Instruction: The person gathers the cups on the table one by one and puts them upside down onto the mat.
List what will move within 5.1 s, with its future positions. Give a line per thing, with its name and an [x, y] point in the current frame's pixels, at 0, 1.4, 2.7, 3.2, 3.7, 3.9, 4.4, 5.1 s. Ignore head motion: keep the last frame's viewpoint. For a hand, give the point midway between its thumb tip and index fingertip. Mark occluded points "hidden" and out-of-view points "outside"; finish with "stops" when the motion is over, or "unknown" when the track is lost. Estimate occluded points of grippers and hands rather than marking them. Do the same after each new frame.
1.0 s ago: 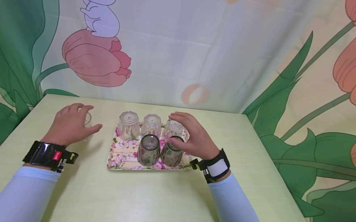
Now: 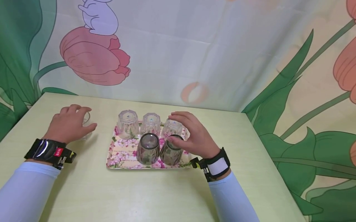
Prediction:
clear faceted glass cup: [82, 125] [90, 121] [112, 121] [127, 126] [139, 130] [144, 132] [150, 134] [152, 135]
left hand: [99, 117] [102, 113] [121, 113] [133, 119] [142, 124] [145, 124] [152, 126] [153, 128]
right hand: [166, 127] [166, 128] [165, 128] [163, 129] [161, 130] [158, 132] [155, 134] [154, 133]

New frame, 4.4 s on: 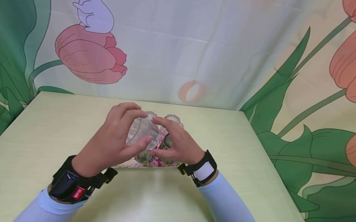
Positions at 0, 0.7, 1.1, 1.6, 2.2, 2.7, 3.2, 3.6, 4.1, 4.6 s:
clear faceted glass cup: [144, 133] [147, 133] [148, 130] [148, 126] [147, 125] [144, 121] [132, 121] [125, 123] [121, 129] [120, 138]
left hand: [148, 125] [149, 126] [147, 126] [144, 122] [141, 122] [141, 121] [135, 118] [132, 117] [130, 115] [128, 114]
right hand: [151, 133] [151, 132] [152, 130] [156, 127] [157, 126] [156, 121] [140, 117] [130, 119] [123, 127] [121, 134]

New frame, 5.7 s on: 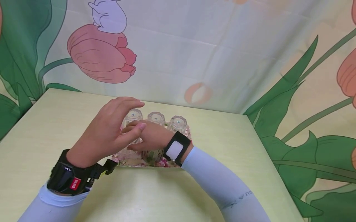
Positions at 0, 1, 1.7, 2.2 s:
left hand: [143, 116] [147, 116] [149, 117] [150, 118]
right hand: [127, 137] [151, 119] [169, 117] [172, 120]

